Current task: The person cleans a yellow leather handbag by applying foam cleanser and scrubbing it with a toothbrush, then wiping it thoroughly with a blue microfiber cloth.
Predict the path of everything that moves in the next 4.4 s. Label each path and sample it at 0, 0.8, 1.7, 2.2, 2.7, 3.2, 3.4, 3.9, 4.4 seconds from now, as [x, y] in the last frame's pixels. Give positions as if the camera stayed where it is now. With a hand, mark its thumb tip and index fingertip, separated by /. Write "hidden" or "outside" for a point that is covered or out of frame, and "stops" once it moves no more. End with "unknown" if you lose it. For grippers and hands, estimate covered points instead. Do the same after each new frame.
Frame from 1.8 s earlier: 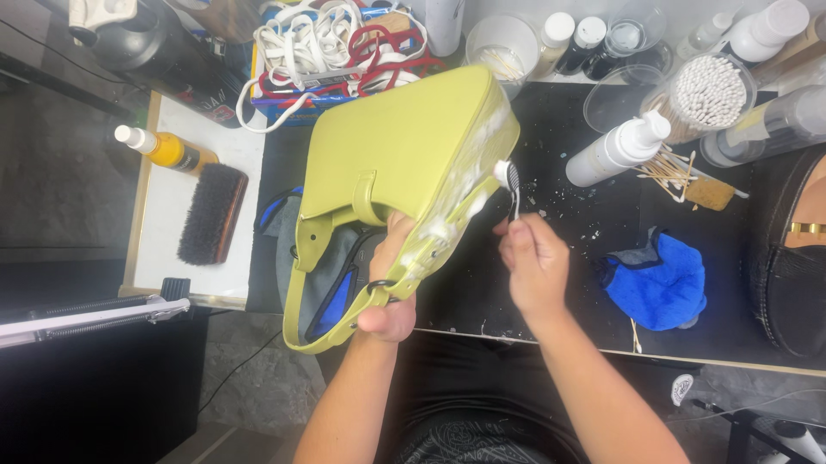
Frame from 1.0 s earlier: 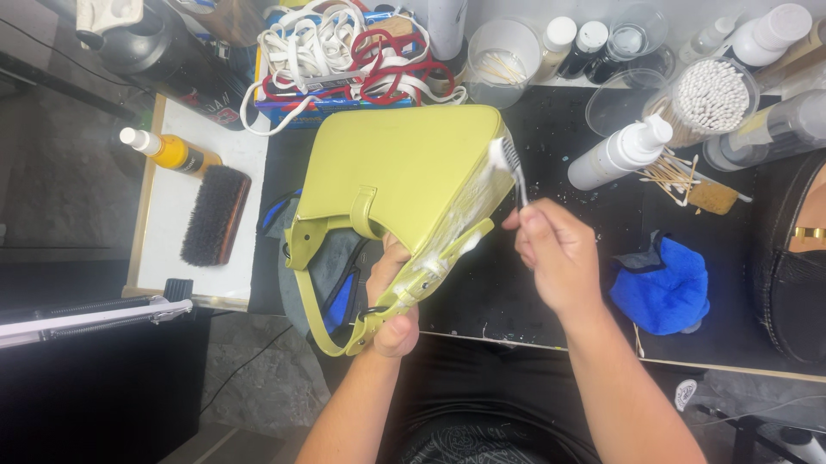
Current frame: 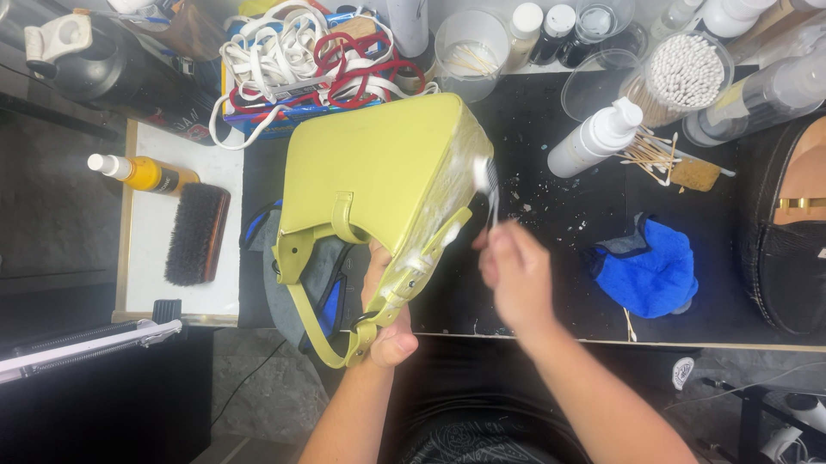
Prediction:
pink and white toothbrush: [493, 222] [460, 270] [484, 240] [516, 193] [518, 174] [477, 252] [446, 310] [457, 293] [465, 283]
left hand: [415, 346]/[412, 236] [414, 343]/[417, 230] [406, 341]/[436, 228] [394, 345]/[433, 244] [405, 339]/[430, 248] [388, 334]/[414, 225] [360, 354]/[414, 217] [375, 358]/[426, 225] [376, 361]/[421, 233]
right hand: [498, 232]/[480, 249] [469, 271]/[461, 276] [504, 239]/[505, 240] [519, 193]/[510, 207] [525, 187]/[510, 206] [481, 250]/[473, 261] [449, 302]/[450, 294] [462, 280]/[465, 274] [484, 261]/[486, 257]

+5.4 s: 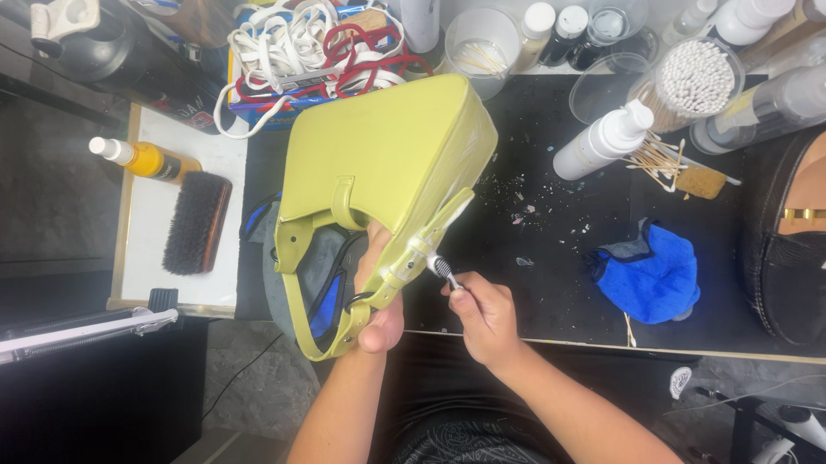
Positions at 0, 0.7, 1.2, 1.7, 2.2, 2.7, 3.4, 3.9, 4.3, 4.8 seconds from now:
yellow leather handbag: [386, 161] [391, 164] [395, 160] [389, 166] [386, 179] [386, 178] [391, 174] [386, 174] [385, 165] [392, 161]
pink and white toothbrush: [457, 287] [548, 200] [573, 193] stops
blue and grey microfiber cloth: [648, 272] [648, 272] [663, 282] [432, 257] [492, 170] [463, 270] [445, 264] [464, 221] [483, 210] [484, 214]
left hand: [362, 346]/[406, 217] [380, 344]/[406, 223] [396, 342]/[438, 224] [385, 357]/[449, 226] [400, 363]/[431, 251] [382, 360]/[423, 240] [391, 368]/[443, 237] [387, 358]/[441, 231] [385, 336]/[433, 214] [407, 277]/[459, 165]
right hand: [456, 290]/[446, 293] [555, 229]/[572, 189] [658, 294]/[697, 264] [398, 312]/[430, 232] [477, 160]/[512, 106] [481, 288]/[479, 239] [405, 318]/[420, 272] [445, 257]/[456, 234] [433, 266]/[452, 232] [425, 276]/[447, 242]

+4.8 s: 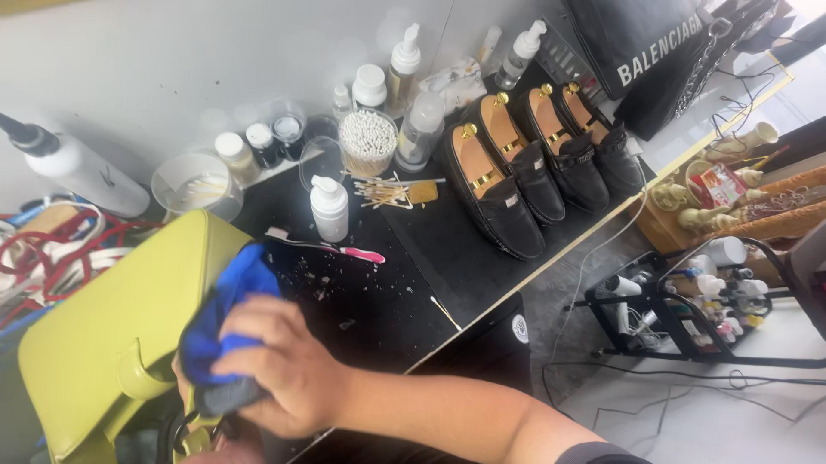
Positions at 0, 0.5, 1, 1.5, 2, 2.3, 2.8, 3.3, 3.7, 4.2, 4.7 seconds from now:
yellow leather handbag: [123, 329] [117, 337] [121, 350] [116, 362] [111, 345] [108, 349] [114, 355] [120, 397] outside outside [258, 395]
blue and grey microfiber cloth: [232, 322] [208, 318] [208, 282] [237, 268] [229, 332] [220, 379] [275, 358] [254, 361] [324, 308] [415, 294] [383, 340]
left hand: [181, 420]/[214, 292] outside/[218, 341] outside/[227, 348] outside/[201, 367] outside/[200, 352] outside/[216, 339] [255, 445]/[211, 347] [159, 451]/[96, 430] outside/[49, 459] outside/[4, 457] outside/[112, 419]
right hand: [227, 403]/[224, 362] [201, 389]/[207, 341] [205, 333]/[210, 295] [234, 242]/[240, 223] [257, 327]/[256, 306] [239, 353]/[241, 331] [297, 349]/[284, 342] [307, 355]/[305, 310] [343, 295]/[345, 281] [383, 332]/[420, 258] [331, 364]/[330, 253]

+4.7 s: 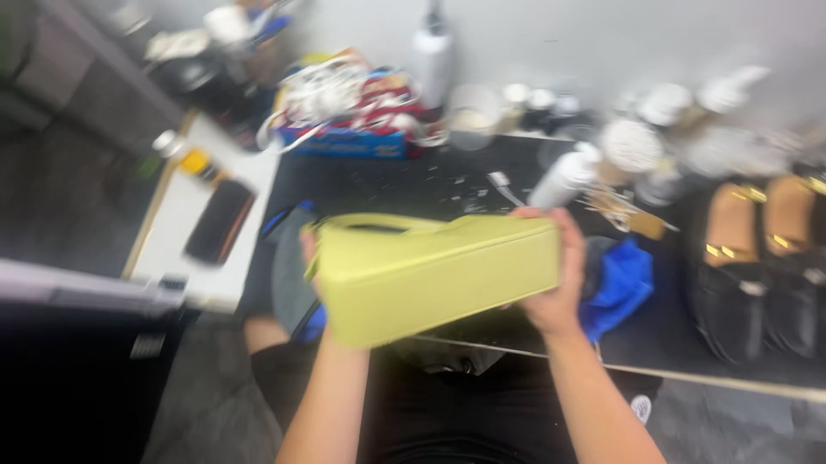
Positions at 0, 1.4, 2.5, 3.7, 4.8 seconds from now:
yellow leather handbag: [436, 273] [446, 225] [447, 196] [440, 204] [443, 204]
white foam cleanser pump bottle: [565, 177] [578, 178] [431, 264] [520, 190] [551, 163]
left hand: [307, 233]/[351, 226] [407, 287]/[343, 239] [415, 260]/[361, 215] stops
right hand: [504, 285]/[555, 207] [554, 200]/[600, 178] [440, 300]/[391, 242] [520, 221]/[502, 153] [544, 197]/[540, 125]

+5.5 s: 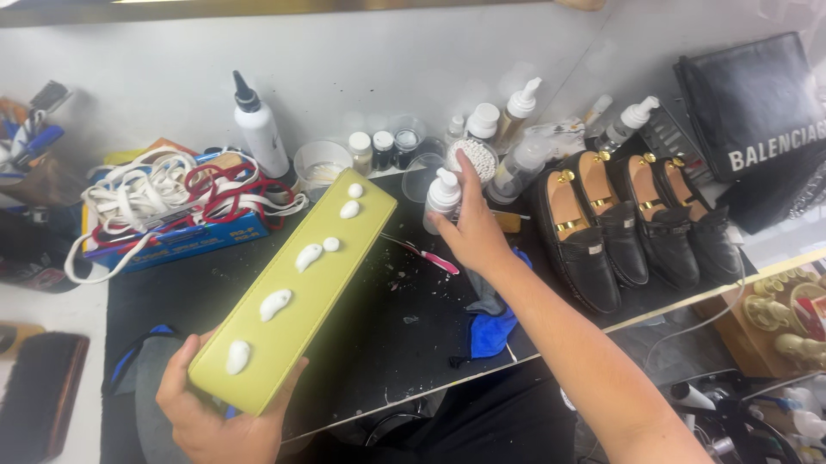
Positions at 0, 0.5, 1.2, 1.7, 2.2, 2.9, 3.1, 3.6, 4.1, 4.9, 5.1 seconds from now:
yellow leather handbag: [297, 290] [296, 293] [298, 283] [311, 289] [316, 293] [316, 293] [314, 291] [314, 292] [313, 285] [311, 278] [312, 277]
pink and white toothbrush: [423, 254] [423, 254] [445, 275] [397, 265] [412, 244] [422, 245] [397, 285] [424, 267] [442, 232] [360, 339] [350, 350]
white foam cleanser pump bottle: [441, 201] [424, 214] stops
left hand: [300, 359]/[191, 337] [296, 364]/[186, 348] [297, 358]/[191, 341] [305, 363]/[213, 346] [305, 363]/[222, 346] [312, 365]/[234, 346] [309, 361]/[229, 345] [309, 360]/[223, 342] [307, 357]/[223, 341] [312, 353]/[230, 334] [314, 352]/[230, 332]
right hand: [434, 217]/[464, 154] [411, 283]/[420, 251] [444, 293]/[445, 280] [412, 275]/[397, 262] [415, 262]/[411, 243] [417, 264]/[417, 248] [403, 305]/[399, 286] [422, 276]/[422, 261] [438, 250]/[440, 234] [360, 357]/[359, 336] [351, 363]/[348, 340]

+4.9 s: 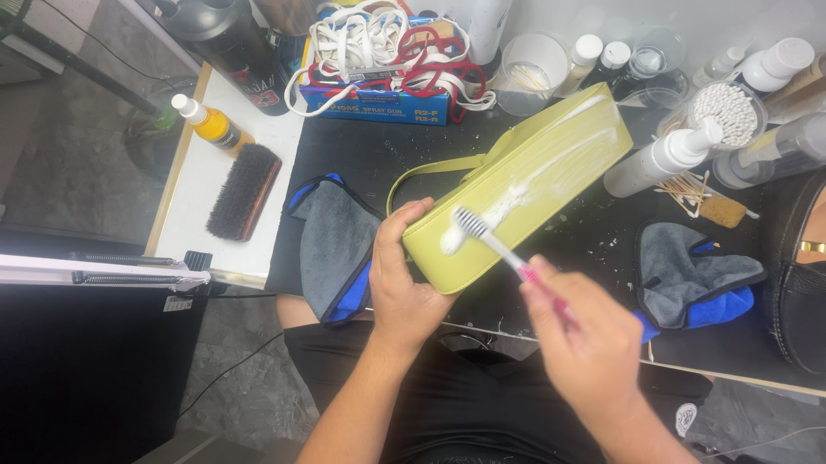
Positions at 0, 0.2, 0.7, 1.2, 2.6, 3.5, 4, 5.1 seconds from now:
pink and white toothbrush: [521, 268] [508, 274] [483, 283] [524, 299] [574, 256] [537, 254] [621, 216] [630, 196]
right hand: [530, 290]/[538, 269] [521, 293]/[529, 268] [498, 309]/[500, 276] [535, 314]/[538, 284] [574, 269]/[584, 247] [547, 278]/[558, 253] [620, 227]/[624, 208] [629, 213]/[632, 197]

